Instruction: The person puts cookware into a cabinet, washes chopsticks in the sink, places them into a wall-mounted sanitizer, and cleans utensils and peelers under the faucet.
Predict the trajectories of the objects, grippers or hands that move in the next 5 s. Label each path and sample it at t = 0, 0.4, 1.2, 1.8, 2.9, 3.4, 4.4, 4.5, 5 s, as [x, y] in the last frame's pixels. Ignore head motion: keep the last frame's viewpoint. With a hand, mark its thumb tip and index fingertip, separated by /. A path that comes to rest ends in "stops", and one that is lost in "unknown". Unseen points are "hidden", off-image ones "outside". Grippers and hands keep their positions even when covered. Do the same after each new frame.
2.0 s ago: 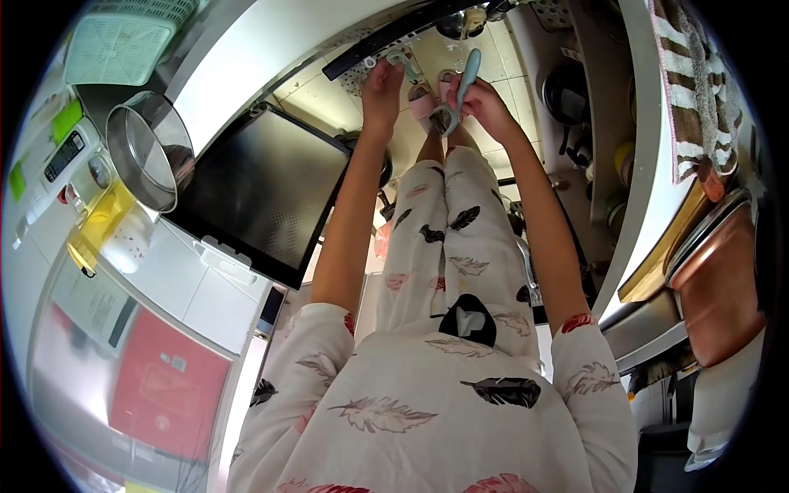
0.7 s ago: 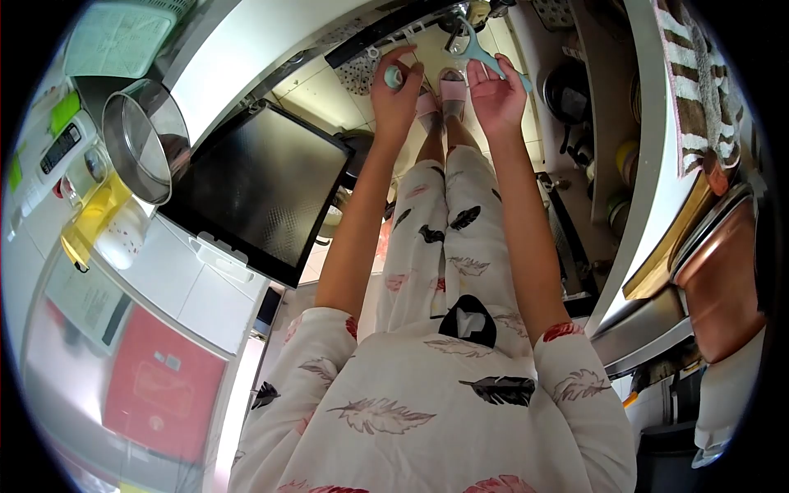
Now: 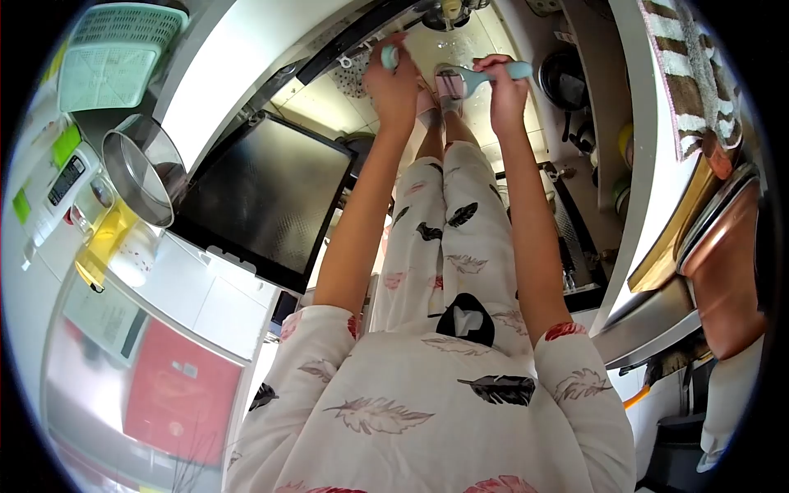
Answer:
light blue Y-shaped peeler: [481, 76] [407, 38] [419, 31] [473, 67] [427, 81] [426, 67] [421, 38] [428, 43] [448, 38]
mint green straight peeler: [392, 59] [357, 77] [348, 82] [372, 75] [379, 79] [381, 65] [402, 61] [398, 62] [410, 83]
left hand: [405, 48]/[406, 35] [370, 60]/[370, 49] [367, 60]/[368, 53] [391, 57]/[398, 54] [396, 60]/[409, 60] [398, 49]/[409, 47] [420, 57]/[404, 24] [416, 57]/[402, 26] [417, 55]/[395, 25]
right hand: [489, 63]/[483, 59] [375, 40]/[385, 34] [412, 31]/[420, 15] [484, 46]/[474, 43] [429, 58]/[406, 61] [408, 89]/[397, 69] [419, 39]/[429, 28] [424, 42]/[433, 33] [442, 44]/[440, 35]

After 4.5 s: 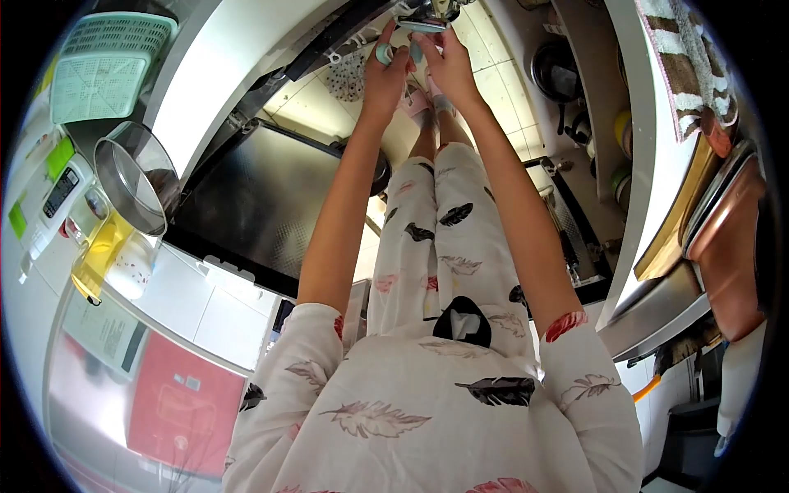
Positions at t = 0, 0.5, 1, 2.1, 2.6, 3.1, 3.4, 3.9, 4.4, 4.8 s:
light blue Y-shaped peeler: [418, 38] [438, 32] [415, 26] [417, 31] [425, 35] [390, 52] [381, 48] [388, 36] hidden hidden
mint green straight peeler: [388, 58] [402, 79] [389, 84] [385, 74] [386, 81] [376, 120] [379, 120] [382, 119] [389, 112] [421, 93]
left hand: [407, 52]/[391, 22] [407, 50]/[384, 22] [394, 57]/[377, 34] [370, 32]/[370, 39] [367, 42]/[372, 38] [376, 88]/[377, 79] [384, 92]/[385, 84] [385, 90]/[387, 81] [384, 82]/[391, 75] [415, 65]/[410, 62]
right hand: [414, 37]/[422, 28] [432, 38]/[430, 30] [410, 33]/[408, 29] [416, 38]/[418, 51] [425, 44]/[422, 49] [392, 58]/[391, 60] [381, 47]/[379, 53] [381, 43]/[385, 26] [392, 70]/[391, 49] [424, 108]/[417, 105]

